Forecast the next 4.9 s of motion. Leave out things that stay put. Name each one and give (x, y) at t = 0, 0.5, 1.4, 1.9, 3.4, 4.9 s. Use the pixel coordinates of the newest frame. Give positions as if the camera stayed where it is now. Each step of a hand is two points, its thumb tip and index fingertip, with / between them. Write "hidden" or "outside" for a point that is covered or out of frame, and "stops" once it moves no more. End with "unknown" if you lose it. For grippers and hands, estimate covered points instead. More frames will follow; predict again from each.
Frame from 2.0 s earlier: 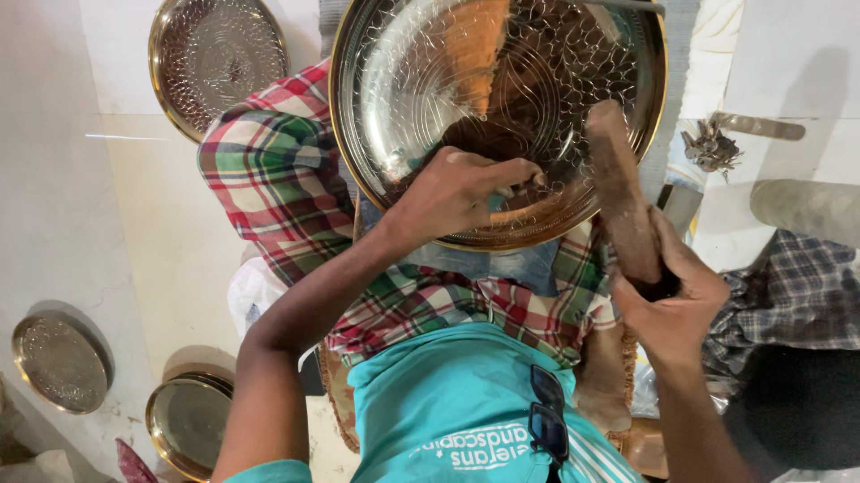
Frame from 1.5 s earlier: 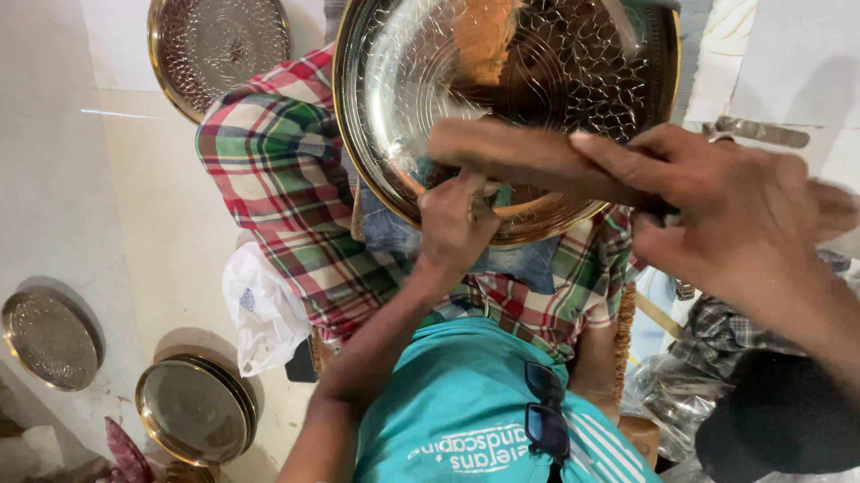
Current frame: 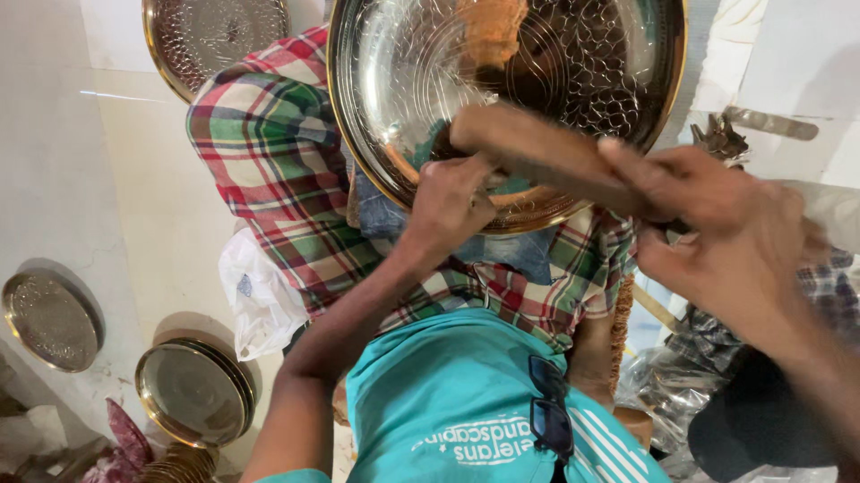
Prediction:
wooden mallet stick: (621, 180) (638, 197) (579, 119) (574, 134) (555, 118) (624, 187)
small metal chisel: (494, 177) (509, 157) (479, 161) (467, 156) (472, 156) (531, 179)
left hand: (489, 192)/(507, 162) (479, 192)/(508, 148) (475, 194)/(481, 157) (475, 172)/(471, 150) (493, 174)/(482, 147) (503, 201)/(540, 156)
right hand: (640, 223)/(618, 142) (638, 254)/(667, 188) (619, 180)/(556, 108) (594, 182)/(555, 95) (580, 173)/(549, 82) (641, 233)/(638, 156)

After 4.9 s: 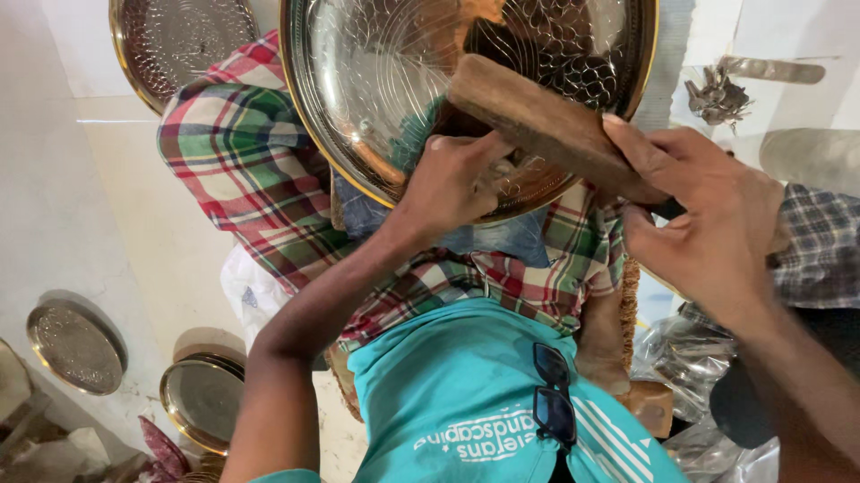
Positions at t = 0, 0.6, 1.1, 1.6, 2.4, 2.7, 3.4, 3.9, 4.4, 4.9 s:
wooden mallet stick: (607, 156) (620, 209) (651, 289) (676, 207) (633, 144) (624, 142) (654, 130) (626, 223) (637, 230) (657, 119)
small metal chisel: (513, 158) (555, 169) (557, 196) (542, 164) (496, 160) (482, 141) (513, 145) (548, 165) (544, 171) (493, 147)
left hand: (488, 185)/(520, 133) (510, 165)/(569, 151) (512, 172)/(584, 181) (530, 186)/(543, 157) (476, 185)/(490, 142) (476, 151)/(483, 132) (496, 187)/(511, 134) (525, 177)/(559, 155) (516, 159)/(561, 153) (486, 177)/(489, 136)
right hand: (632, 202)/(617, 120) (609, 266)/(647, 198) (595, 300)/(646, 280) (663, 258)/(709, 202) (648, 201)/(591, 114) (654, 199)/(631, 101) (668, 199)/(634, 101) (608, 276)/(647, 214) (648, 260)/(685, 214) (694, 194)/(661, 84)

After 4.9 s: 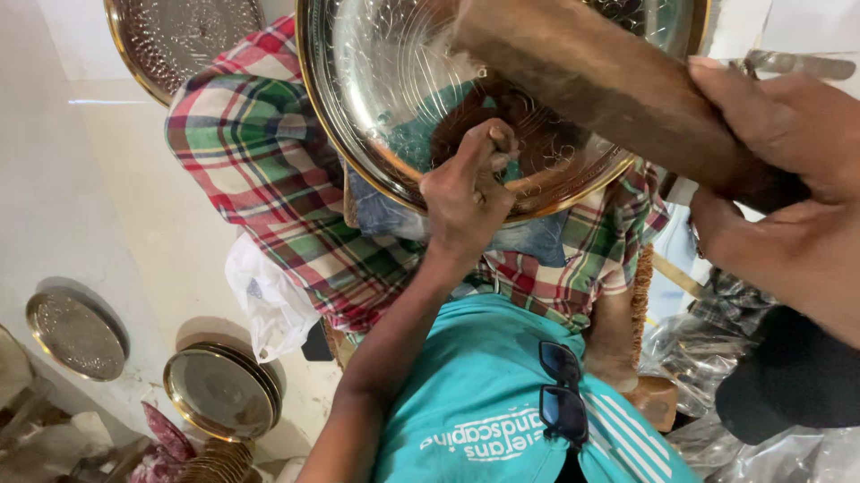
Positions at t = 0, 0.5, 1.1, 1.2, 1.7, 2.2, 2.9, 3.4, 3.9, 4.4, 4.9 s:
wooden mallet stick: (665, 118) (638, 103) (646, 158) (653, 174) (645, 157) (728, 140) (681, 204) (690, 242) (633, 206) (699, 225) (756, 141)
small metal chisel: (499, 141) (484, 138) (536, 136) (543, 145) (510, 144) (463, 120) (618, 129) (619, 161) (599, 165) (611, 123) (569, 92)
round engraved steel tray with gold rim: (503, 40) (503, 40) (503, 40) (503, 40) (503, 40) (498, 35) (487, 65) stops
left hand: (491, 170)/(495, 130) (475, 159)/(487, 122) (484, 155)/(532, 121) (487, 154)/(544, 126) (488, 166)/(507, 134) (479, 114)/(480, 84) (572, 108)/(654, 116) (598, 135)/(641, 142) (583, 138)/(633, 146) (577, 107)/(630, 109) (526, 105)/(570, 71)
right hand: (699, 193)/(671, 83) (676, 169)/(645, 53) (655, 225)/(683, 147) (657, 239)/(690, 174) (691, 206)/(681, 126) (641, 200)/(692, 153) (600, 250)/(680, 211) (610, 243)/(643, 239) (586, 258)/(637, 255) (616, 247)/(683, 216) (713, 195)/(719, 123)

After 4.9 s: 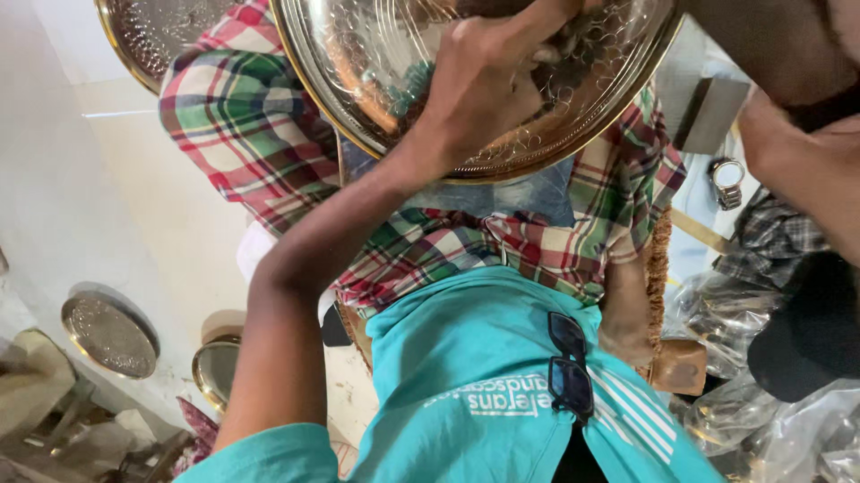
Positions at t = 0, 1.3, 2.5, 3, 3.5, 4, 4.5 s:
wooden mallet stick: (793, 54) (745, 117) (707, 108) (721, 59) (729, 54) (755, 106) (667, 152)
small metal chisel: (571, 30) (620, 73) (597, 53) (551, 38) (521, 30) (592, 58) (599, 97)
left hand: (526, 52)/(571, 4) (569, 65)/(642, 63) (534, 68)/(607, 34) (511, 60)/(558, 2) (509, 33)/(534, 8) (535, 60)/(608, 29) (534, 87)/(610, 85)
right hand: (743, 126)/(748, 38) (664, 178)/(766, 122) (683, 179)/(735, 109) (744, 124)/(746, 46) (698, 123)/(752, 4) (676, 168)/(732, 94) (629, 211)/(699, 164)

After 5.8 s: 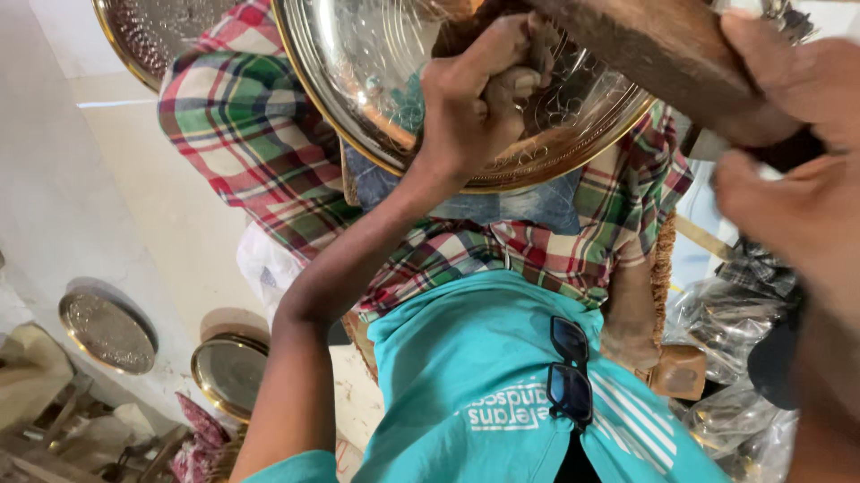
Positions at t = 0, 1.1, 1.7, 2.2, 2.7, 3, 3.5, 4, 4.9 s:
wooden mallet stick: (705, 78) (681, 135) (646, 210) (687, 170) (689, 112) (738, 67) (690, 84) (692, 109) (672, 186)
small metal chisel: (537, 43) (584, 83) (594, 115) (583, 87) (536, 81) (520, 75) (530, 73) (540, 92) (573, 111)
left hand: (519, 64)/(541, 48) (563, 101)/(602, 73) (526, 98)/(608, 97) (573, 121)/(598, 74) (498, 99)/(537, 48) (500, 92)/(518, 62) (509, 84)/(532, 63) (504, 100)/(552, 67) (520, 104)/(592, 92)
right hand: (720, 155)/(738, 36) (684, 208)/(729, 121) (620, 250)/(674, 213) (675, 229)/(732, 162) (741, 182)/(745, 76) (710, 125)/(703, 21) (716, 158)/(734, 45) (725, 172)/(721, 72) (669, 229)/(719, 157)

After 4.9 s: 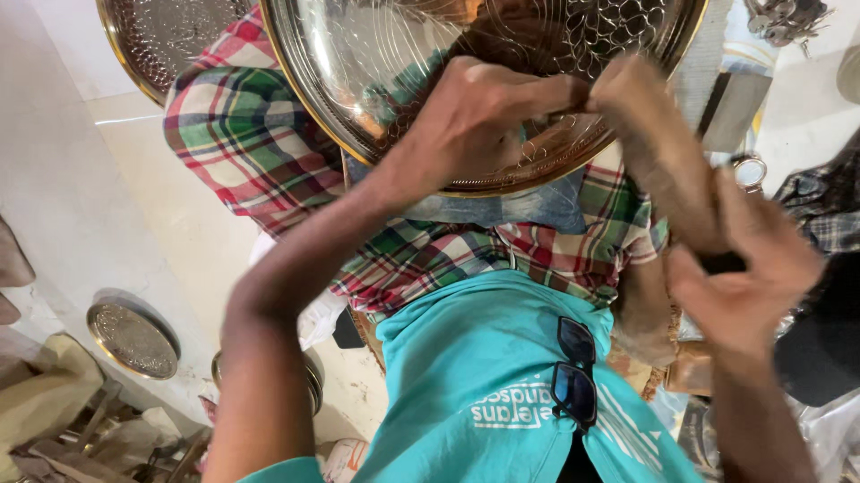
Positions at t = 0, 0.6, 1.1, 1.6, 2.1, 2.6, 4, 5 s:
wooden mallet stick: (675, 181) (670, 62) (721, 69) (677, 107) (682, 176) (652, 228) (667, 63) (738, 170)
small metal chisel: (571, 109) (507, 94) (527, 97) (532, 106) (568, 118) (591, 144) (507, 107) (578, 128)
left hand: (518, 105)/(590, 90) (491, 120)/(507, 85) (509, 101)/(527, 76) (502, 119)/(544, 73) (544, 123)/(596, 96) (528, 124)/(607, 123) (503, 112)/(520, 97) (537, 135)/(591, 107)
right hand: (673, 225)/(721, 150) (766, 143)/(693, 43) (727, 146)/(721, 39) (723, 173)/(711, 61) (699, 235)/(744, 168) (612, 273)/(670, 239) (714, 104)/(647, 24) (706, 224)/(745, 160)

